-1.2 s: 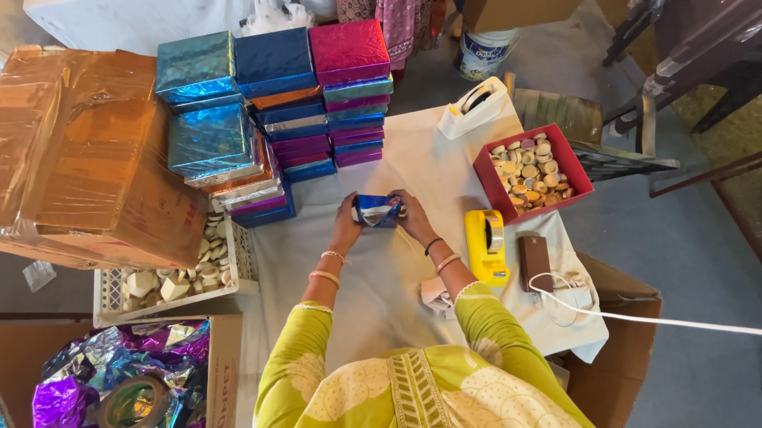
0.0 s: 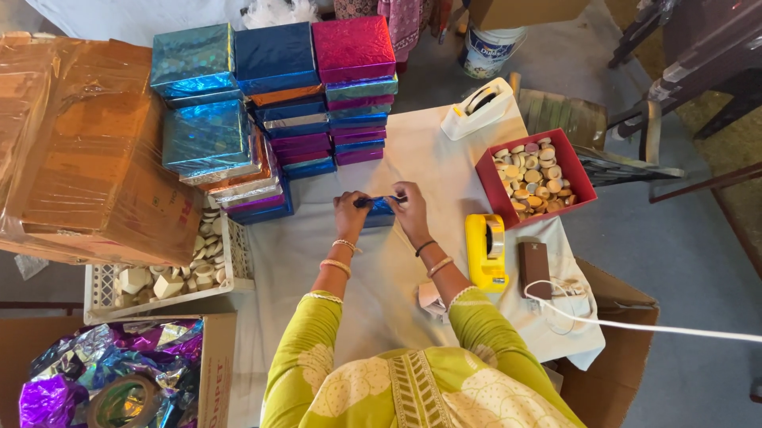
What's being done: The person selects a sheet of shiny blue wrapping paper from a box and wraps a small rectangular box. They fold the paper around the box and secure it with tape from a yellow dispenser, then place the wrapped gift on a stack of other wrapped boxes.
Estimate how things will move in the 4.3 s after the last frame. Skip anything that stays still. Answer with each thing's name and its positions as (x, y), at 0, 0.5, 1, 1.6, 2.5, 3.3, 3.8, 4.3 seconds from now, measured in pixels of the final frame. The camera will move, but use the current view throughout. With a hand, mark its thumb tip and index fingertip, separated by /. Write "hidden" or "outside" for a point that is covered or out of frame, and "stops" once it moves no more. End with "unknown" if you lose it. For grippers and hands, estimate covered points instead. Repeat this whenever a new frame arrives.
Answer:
left hand: (371, 205)/(368, 198) (370, 206)/(369, 198) (370, 207)/(369, 199) (371, 204)/(367, 199) (353, 210)/(348, 205) (358, 213)/(360, 209) (363, 216)/(365, 214) (353, 209)/(353, 203)
right hand: (385, 198)/(389, 191) (392, 200)/(398, 190) (391, 206)/(400, 194) (380, 205)/(383, 196) (380, 215)/(364, 200) (377, 215)/(366, 200) (380, 213)/(370, 195) (378, 219)/(365, 210)

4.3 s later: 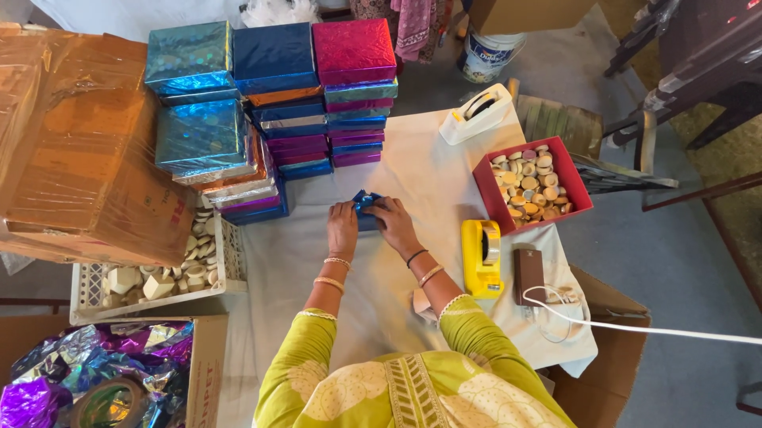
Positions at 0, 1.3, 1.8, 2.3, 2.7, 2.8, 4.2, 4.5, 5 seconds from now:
left hand: (353, 208)/(353, 202) (361, 208)/(360, 199) (354, 201)/(357, 187) (355, 202)/(361, 195) (361, 202)/(360, 199) (363, 204)/(359, 198) (362, 223)/(366, 210) (353, 227)/(378, 209) (351, 229)/(377, 209)
right hand: (378, 219)/(366, 209) (382, 206)/(387, 192) (386, 203)/(377, 187) (382, 199)/(377, 191) (382, 200)/(381, 197) (379, 201)/(383, 197) (386, 221)/(378, 207) (390, 224)/(381, 211) (408, 231)/(413, 220)

